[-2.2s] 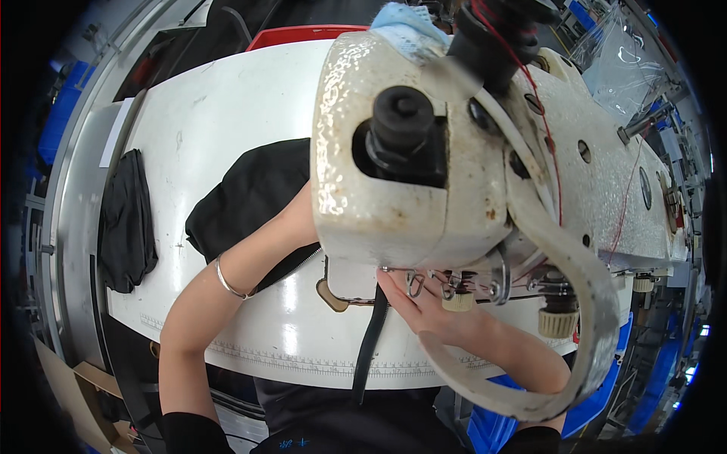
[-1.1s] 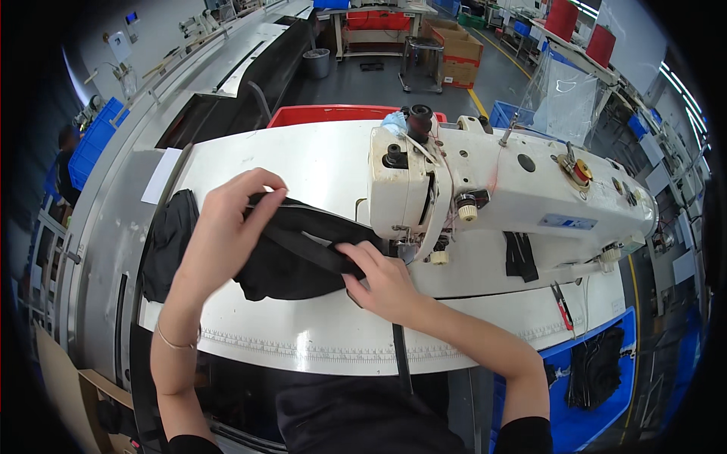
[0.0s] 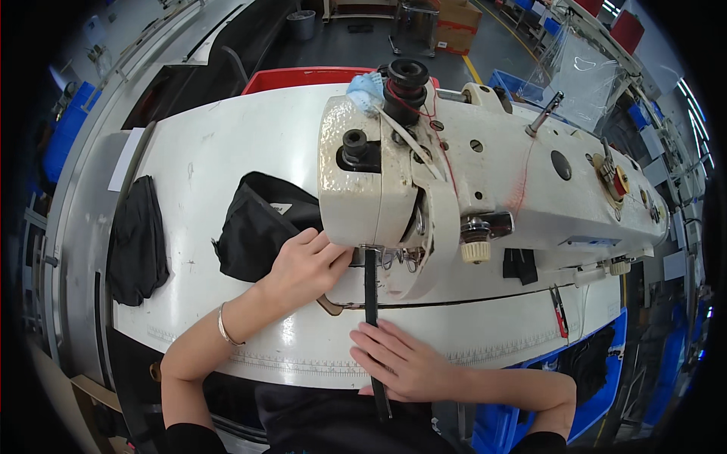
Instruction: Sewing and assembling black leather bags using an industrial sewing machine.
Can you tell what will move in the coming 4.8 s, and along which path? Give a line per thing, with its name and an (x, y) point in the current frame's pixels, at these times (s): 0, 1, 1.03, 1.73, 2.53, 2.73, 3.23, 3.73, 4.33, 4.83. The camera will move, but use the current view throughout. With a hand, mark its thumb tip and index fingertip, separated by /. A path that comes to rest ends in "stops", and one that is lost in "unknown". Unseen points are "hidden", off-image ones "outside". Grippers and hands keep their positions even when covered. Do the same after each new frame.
black fabric pouch: (267, 227) (249, 253) (244, 255) (243, 283) (257, 268) (257, 266) (246, 242) (260, 237) (260, 236) (271, 226)
black zipper strip: (373, 318) (373, 334) (369, 334) (372, 335) (375, 336) (369, 334) (365, 334) (366, 337) (365, 338) (369, 332)
left hand: (332, 265)/(344, 248) (333, 300)/(343, 278) (332, 299)/(342, 277) (336, 294)/(345, 274) (345, 300)/(358, 282) (342, 300)/(357, 281) (336, 286)/(347, 273) (341, 287)/(356, 271) (344, 288)/(355, 272) (349, 276)/(360, 254)
right hand: (370, 381)/(358, 342) (379, 312)/(367, 290) (377, 313)/(367, 291) (392, 322)/(394, 319) (382, 307)/(383, 299) (397, 300)/(388, 296) (376, 317)/(361, 286) (400, 297)/(378, 279) (410, 291)/(384, 279) (398, 297)/(382, 279)

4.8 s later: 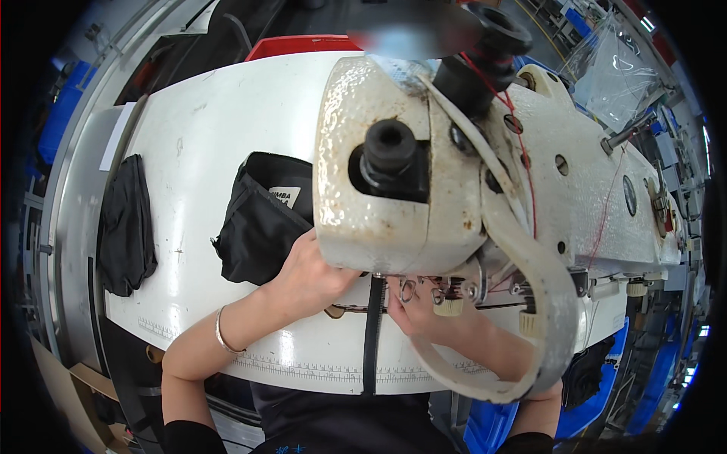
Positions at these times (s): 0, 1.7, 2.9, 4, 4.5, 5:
black fabric pouch: (264, 218) (261, 227) (257, 226) (279, 261) (320, 299) (316, 299)
black zipper strip: (371, 335) (361, 335) (366, 320) (378, 305) stops
left hand: (354, 279)/(368, 254) (335, 273)/(353, 255) (342, 276)/(359, 266) (228, 249)/(252, 237) (348, 379)/(364, 364) (350, 379)/(367, 363)
right hand: (405, 295)/(389, 275) (398, 308)/(371, 289) (398, 305)/(378, 283) (394, 376)/(384, 364) (396, 383)/(387, 365) (400, 383)/(389, 364)

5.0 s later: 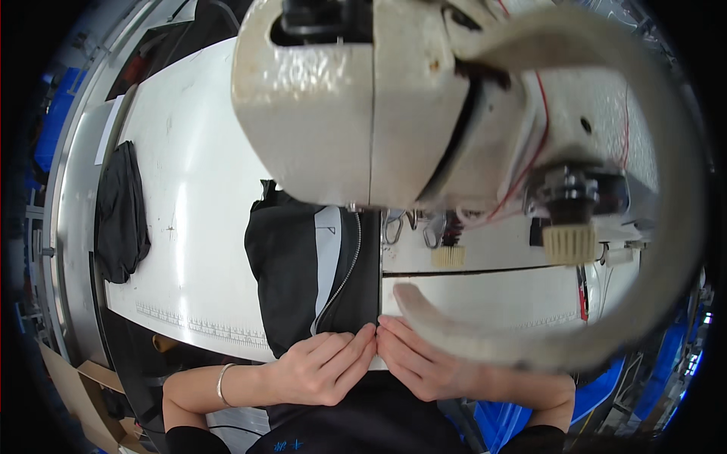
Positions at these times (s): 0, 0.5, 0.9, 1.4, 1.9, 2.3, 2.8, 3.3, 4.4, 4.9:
black fabric pouch: (309, 270) hidden hidden hidden hidden (268, 260) (269, 233) (272, 175) (346, 345) (309, 399)
black zipper strip: (377, 272) hidden hidden hidden hidden hidden hidden hidden (342, 307) (305, 403)
left hand: (348, 355)/(365, 337) (341, 271)/(360, 258) (337, 272)/(355, 255) (336, 273)/(355, 261) (338, 278)/(358, 261) (337, 272)/(365, 257) (343, 274)/(363, 259) (345, 260)/(361, 242) (283, 336)/(269, 322) (257, 397)/(262, 413)
right hand: (402, 359)/(389, 337) (397, 284)/(394, 274) (402, 273)/(404, 264) (398, 282)/(394, 268) (401, 272)/(402, 261) (405, 274)/(401, 259) (429, 234)/(423, 235) (411, 275)/(387, 252) (408, 303)/(430, 306) (352, 400)/(334, 367)

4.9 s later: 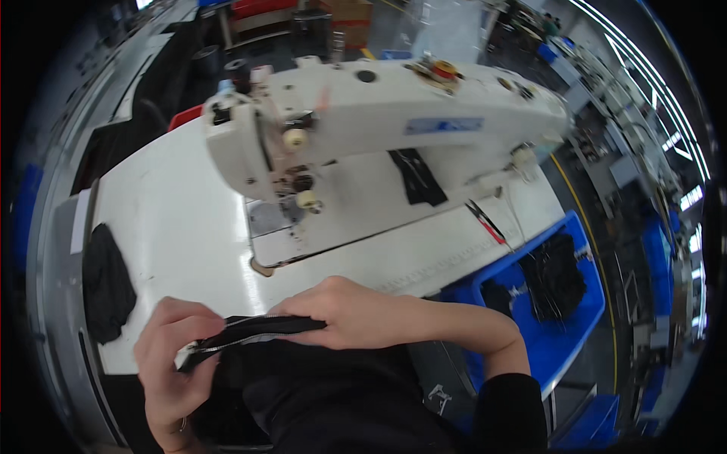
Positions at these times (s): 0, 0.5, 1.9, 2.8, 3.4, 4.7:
black fabric pouch: (252, 335) (528, 278) hidden hidden hidden hidden
black fabric pouch: (108, 284) (108, 284) (90, 294) (191, 267) (203, 299) (248, 270)
left hand: (216, 343)/(212, 324) (307, 307)/(320, 286) (114, 319)/(108, 310) (120, 296)/(122, 287) (212, 279)/(210, 260) (258, 192)/(263, 180)
right hand: (290, 340)/(267, 313) (516, 314)/(526, 288) (147, 323)/(113, 298) (240, 321)/(225, 307) (257, 383)/(230, 373) (301, 288)/(276, 273)

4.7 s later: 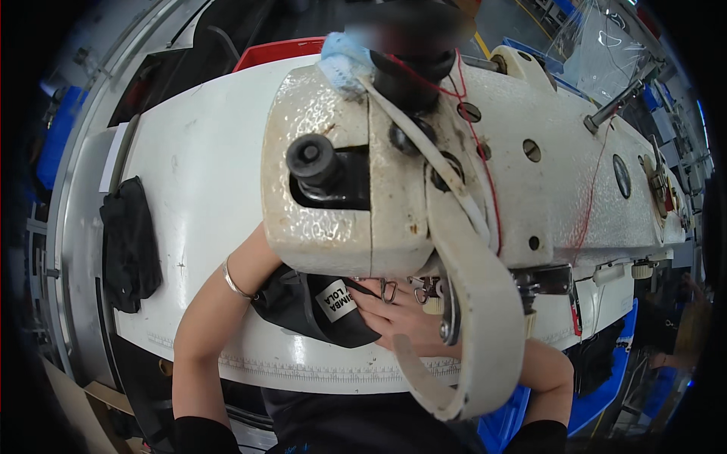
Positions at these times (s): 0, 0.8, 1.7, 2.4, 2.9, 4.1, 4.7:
black fabric pouch: (318, 304) (309, 287) stops
black zipper strip: hidden hidden hidden hidden (565, 366) (341, 417) (331, 426)
left hand: (352, 201)/(363, 184) (309, 319)/(322, 310) (491, 185)/(494, 170) (509, 211)/(512, 196) (517, 198)/(512, 182) (332, 417)/(317, 377) (168, 374)/(169, 365)
right hand: (368, 316)/(346, 295) (516, 189)/(519, 173) (496, 185)/(502, 164) (526, 235)/(531, 209) (591, 351)/(589, 332) (350, 426)/(345, 418) (462, 406)/(464, 397)

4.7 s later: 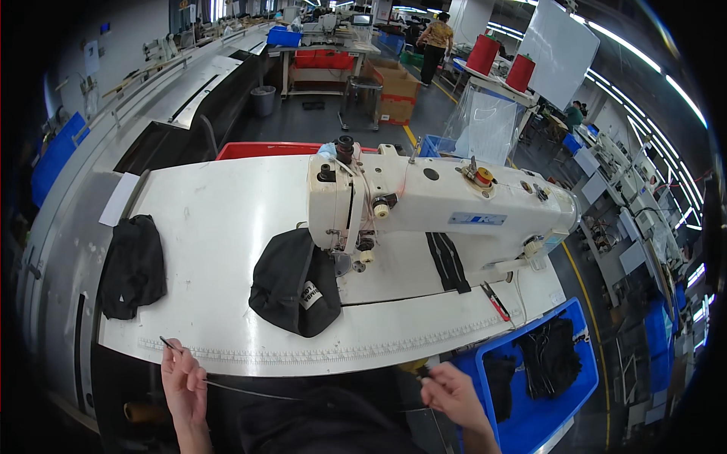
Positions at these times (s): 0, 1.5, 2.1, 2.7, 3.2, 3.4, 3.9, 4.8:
black fabric pouch: (295, 284) (255, 275) (240, 294) (239, 297) (244, 287) (244, 286) (255, 283) (251, 271)
black zipper strip: (312, 400) (344, 325) (339, 343) (340, 344) (340, 339) (340, 346) (342, 333) (343, 335)
left hand: (166, 355)/(168, 348) (310, 310)/(319, 294) (298, 316)/(313, 302) (299, 319)/(312, 305) (304, 316)/(318, 302) (307, 314)/(322, 300) (316, 312)/(325, 295) (309, 301)/(323, 286)
right hand: (423, 384)/(422, 378) (352, 307)/(341, 285) (345, 319)/(341, 318) (343, 320)/(339, 320) (344, 318)/(331, 302) (345, 326)/(328, 309) (352, 306)/(333, 295) (356, 313)/(344, 303)

